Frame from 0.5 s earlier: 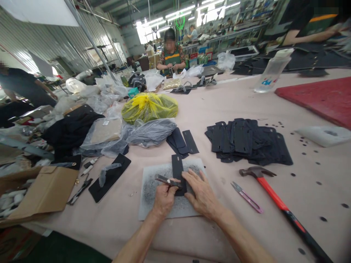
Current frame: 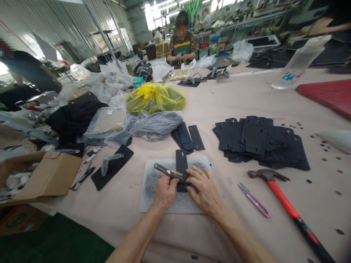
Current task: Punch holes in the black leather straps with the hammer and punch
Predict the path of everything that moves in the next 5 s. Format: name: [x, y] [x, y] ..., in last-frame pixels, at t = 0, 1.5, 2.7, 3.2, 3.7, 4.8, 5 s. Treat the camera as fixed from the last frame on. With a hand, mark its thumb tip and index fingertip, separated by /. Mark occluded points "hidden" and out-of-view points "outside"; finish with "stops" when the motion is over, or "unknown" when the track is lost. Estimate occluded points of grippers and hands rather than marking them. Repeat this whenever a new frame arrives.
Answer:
metal hole punch: [168, 172] [137, 186] [176, 199] stops
black leather strap: [182, 170] [179, 173] [182, 173] [183, 174] hidden [191, 195] [198, 203]
left hand: [177, 178]/[182, 177] [168, 187]/[163, 191] [180, 195]/[184, 199] [187, 193]/[190, 198] unknown
right hand: [190, 187]/[186, 184] [183, 190]/[183, 195] [201, 195]/[197, 193] [200, 207]/[196, 203] [208, 207]/[205, 209] [198, 219]/[196, 218] [204, 222]/[200, 222]

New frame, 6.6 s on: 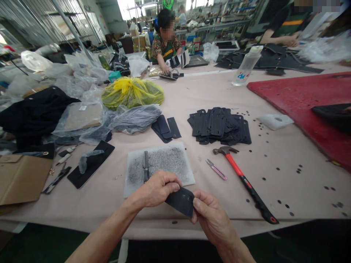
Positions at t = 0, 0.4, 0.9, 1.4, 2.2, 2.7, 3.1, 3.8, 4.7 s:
metal hole punch: [146, 166] [146, 166] [146, 166] [146, 166] [138, 165] [134, 163] [144, 155] [149, 157] [157, 158]
black leather strap: [175, 198] [176, 196] [176, 199] [172, 178] [160, 166] [161, 165] [160, 158] stops
left hand: [177, 188]/[181, 193] [182, 196]/[186, 197] [179, 196]/[184, 199] [168, 166]/[176, 160] [151, 169]/[145, 172] [148, 166]/[146, 169] [155, 163]/[157, 161] [156, 165]/[160, 163] [158, 167]/[163, 164]
right hand: [194, 198]/[190, 207] [190, 198]/[189, 208] [189, 195]/[187, 205] [181, 181]/[181, 191] [165, 184]/[167, 191] [169, 181]/[164, 169] [166, 174]/[163, 161] [166, 172]/[165, 158] [171, 169]/[170, 157]

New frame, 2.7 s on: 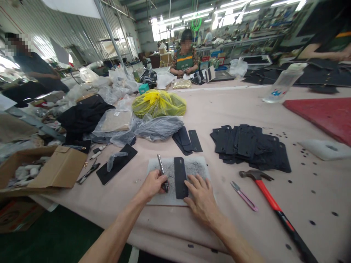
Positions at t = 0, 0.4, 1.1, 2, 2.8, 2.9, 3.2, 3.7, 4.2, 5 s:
red-handled claw hammer: [274, 206] [274, 206] [274, 206] [274, 206] [271, 215] [269, 213] [248, 185] [219, 188] [238, 191] [288, 201]
metal hole punch: [163, 172] [170, 168] [170, 172] [177, 175] [181, 175] [182, 176] [181, 175] [182, 175] [181, 178] [181, 175]
black leather strap: [180, 178] [180, 170] [181, 169] stops
left hand: [169, 176]/[167, 179] [177, 175]/[178, 173] [177, 177]/[180, 176] [179, 179]/[184, 177] [179, 180]/[184, 178] [179, 181]/[184, 179] [180, 181]/[183, 182] [180, 181]/[182, 182] [181, 181]/[183, 183] [181, 181]/[185, 180]
right hand: [189, 197]/[184, 183] [186, 189]/[184, 174] [187, 186]/[186, 172] [192, 185]/[192, 172] [259, 206]/[262, 209] [258, 202]/[262, 209] [237, 193]/[241, 199] [230, 177]/[239, 188] [234, 194]/[240, 200] [188, 184]/[183, 174]

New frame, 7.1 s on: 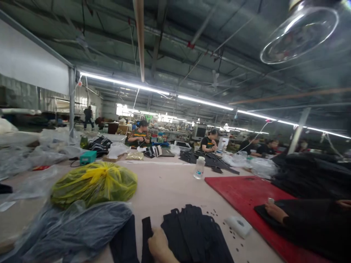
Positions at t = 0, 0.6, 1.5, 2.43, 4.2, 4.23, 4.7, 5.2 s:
black leather strap: [148, 240] outside outside outside outside stops
right hand: [147, 235]/[150, 232] outside outside outside unknown

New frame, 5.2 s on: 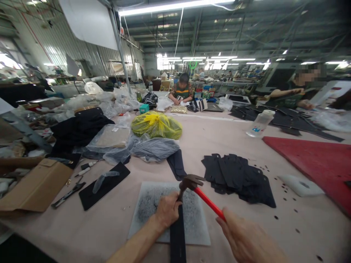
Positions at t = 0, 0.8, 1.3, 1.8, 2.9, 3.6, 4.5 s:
red-handled claw hammer: [269, 225] [281, 247] [281, 247] [281, 247] [281, 247] [281, 247] [285, 252]
metal hole punch: [180, 196] [178, 192] [158, 181] [155, 194] [169, 207] [171, 210] [179, 214]
black leather strap: [177, 233] [177, 233] [177, 229] [178, 229] [178, 204] stops
left hand: [178, 201]/[181, 201] [178, 201]/[182, 200] [166, 188]/[166, 189] [160, 201]/[163, 199] [173, 215]/[178, 213] [177, 216]/[181, 214] [178, 222]/[183, 219]

